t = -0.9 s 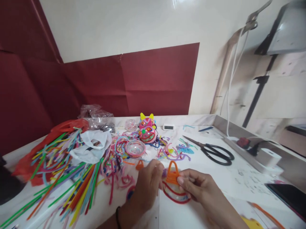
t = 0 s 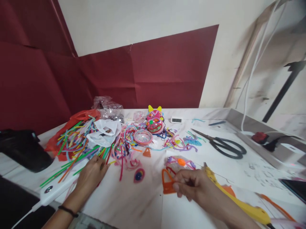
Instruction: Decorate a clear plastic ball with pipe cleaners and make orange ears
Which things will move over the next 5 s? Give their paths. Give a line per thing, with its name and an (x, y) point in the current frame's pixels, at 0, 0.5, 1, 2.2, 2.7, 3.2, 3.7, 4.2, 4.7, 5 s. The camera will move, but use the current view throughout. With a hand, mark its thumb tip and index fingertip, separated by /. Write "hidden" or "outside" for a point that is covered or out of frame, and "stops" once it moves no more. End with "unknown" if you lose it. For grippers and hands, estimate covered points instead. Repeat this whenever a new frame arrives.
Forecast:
orange triangular pipe-cleaner ear: (168, 183) (169, 177) (168, 178) (172, 168) (178, 157) (178, 163) (173, 160) (167, 157) (169, 160) (170, 160)
long orange pipe cleaner: hidden hidden hidden hidden (169, 135) (187, 142) (206, 145) (226, 146) (217, 148) (217, 148)
left hand: (107, 163)/(106, 165) (104, 161)/(104, 165) (97, 163)/(98, 164) unknown
right hand: (172, 184)/(177, 193) (172, 179)/(176, 186) (172, 181)/(176, 188) (175, 170)/(177, 175) (181, 158)/(181, 164) (178, 160)/(177, 160) (197, 149)/(193, 157) (200, 147)/(202, 146) (193, 150)/(194, 148) (191, 151)/(192, 149)

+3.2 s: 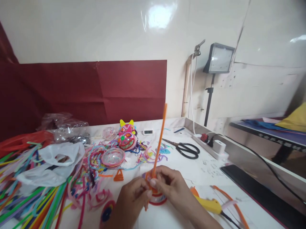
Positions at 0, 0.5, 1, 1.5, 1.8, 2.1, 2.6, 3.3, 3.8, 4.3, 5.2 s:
orange triangular pipe-cleaner ear: (151, 183) (146, 180) (140, 179) (143, 181) (143, 181) (142, 180) (140, 178) (142, 180) (142, 181) stops
long orange pipe cleaner: (157, 156) (171, 156) (185, 154) (179, 157) (179, 157) (180, 157) (182, 160) (198, 181) (198, 182) (199, 186) (199, 189)
left hand: (152, 191)/(149, 198) (147, 188)/(144, 196) (142, 183)/(132, 181) (142, 182)/(139, 176) (142, 180)/(141, 177) (141, 181)/(141, 179) (139, 178)/(139, 177) (141, 179)/(140, 181) (141, 180)/(139, 182) (144, 183)/(141, 184) (146, 183)/(145, 187)
right hand: (150, 180)/(150, 179) (164, 163)/(163, 171) (167, 160)/(169, 157) (162, 164)/(163, 161) (161, 166)/(162, 163) (160, 167)/(162, 164) (158, 169)/(161, 166) (150, 178)/(150, 178) (148, 181)/(151, 181) (147, 182)/(152, 183) (144, 185)/(149, 185)

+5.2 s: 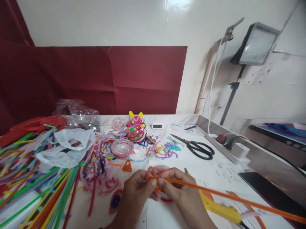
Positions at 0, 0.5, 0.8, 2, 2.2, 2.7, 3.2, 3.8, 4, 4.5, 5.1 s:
orange triangular pipe-cleaner ear: (153, 178) (151, 178) (151, 178) (152, 179) (152, 179) (153, 180) (153, 179) (153, 180) (153, 180) (151, 181) (151, 185)
long orange pipe cleaner: (222, 195) (219, 200) (220, 201) (223, 188) (223, 186) (223, 185) (225, 186) (226, 193) (226, 195) (196, 207) (165, 211)
left hand: (158, 178)/(156, 181) (156, 177)/(154, 183) (157, 177)/(153, 182) (158, 180)/(157, 179) (159, 180)/(158, 176) (159, 180)/(160, 182) (158, 177)/(158, 180) (158, 179)/(157, 183) (157, 180)/(156, 185) (152, 183)/(151, 190) (155, 185)/(152, 189)
right hand: (157, 180)/(161, 181) (159, 178)/(160, 180) (160, 178)/(160, 180) (163, 173)/(163, 177) (164, 173)/(164, 179) (163, 174)/(163, 180) (162, 174)/(162, 179) (157, 178)/(162, 183) (157, 179)/(162, 183) (158, 185)/(157, 188) (159, 185)/(153, 190)

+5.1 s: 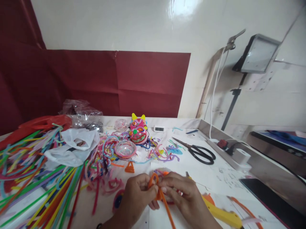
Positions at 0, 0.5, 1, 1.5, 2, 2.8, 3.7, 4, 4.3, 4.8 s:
orange triangular pipe-cleaner ear: (155, 186) (154, 188) (155, 189) (157, 189) (159, 191) (160, 193) (160, 195) (159, 190) (159, 190) (160, 185)
long orange pipe cleaner: (168, 211) (161, 213) (147, 215) (134, 212) (124, 205) (123, 204) (123, 205) (120, 200) (120, 201) (132, 167)
left hand: (159, 186)/(155, 190) (163, 189)/(156, 192) (164, 188)/(157, 192) (164, 189)/(157, 193) (164, 189)/(161, 198) (161, 192)/(164, 200) (162, 194)/(161, 204) (160, 183)/(156, 192) (161, 184)/(158, 193) (159, 173)/(154, 178)
right hand: (163, 187)/(157, 190) (162, 198)/(155, 198) (158, 193)/(160, 200) (159, 192)/(163, 190) (160, 195)/(165, 188) (161, 195)/(166, 187) (161, 194)/(166, 188) (165, 182)/(164, 183) (162, 186)/(165, 193) (164, 180)/(167, 188)

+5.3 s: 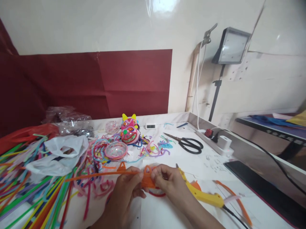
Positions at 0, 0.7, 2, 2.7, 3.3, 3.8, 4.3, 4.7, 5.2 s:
long orange pipe cleaner: (104, 174) (103, 170) (106, 178) (108, 204) (108, 175) (131, 205) (133, 206) stops
left hand: (146, 172)/(141, 175) (145, 173)/(141, 177) (148, 177)/(141, 175) (149, 181)/(141, 173) (146, 175)/(140, 172) stops

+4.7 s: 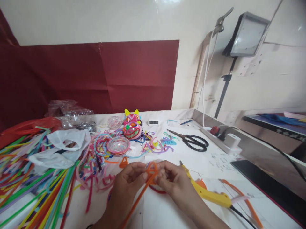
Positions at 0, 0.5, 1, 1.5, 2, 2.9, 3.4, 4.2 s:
orange triangular pipe-cleaner ear: (152, 174) (152, 173) (151, 174) (149, 175) (151, 176) (151, 169) (153, 166) (155, 165)
long orange pipe cleaner: (135, 204) (137, 204) (135, 205) (137, 203) (137, 199) (116, 145) (98, 156) (121, 150)
left hand: (148, 174)/(145, 167) (148, 173)/(144, 166) (147, 172)/(143, 166) (148, 173)/(143, 166) (149, 176)/(144, 169) (150, 166)/(144, 163) (153, 163)/(145, 161) (155, 159)/(148, 159)
right hand: (153, 177)/(154, 175) (155, 177)/(153, 177) (159, 173)/(153, 171) (155, 176)/(152, 182) (160, 176)/(155, 182) (154, 166)/(155, 173) (155, 164)/(157, 168) (158, 165)/(159, 168)

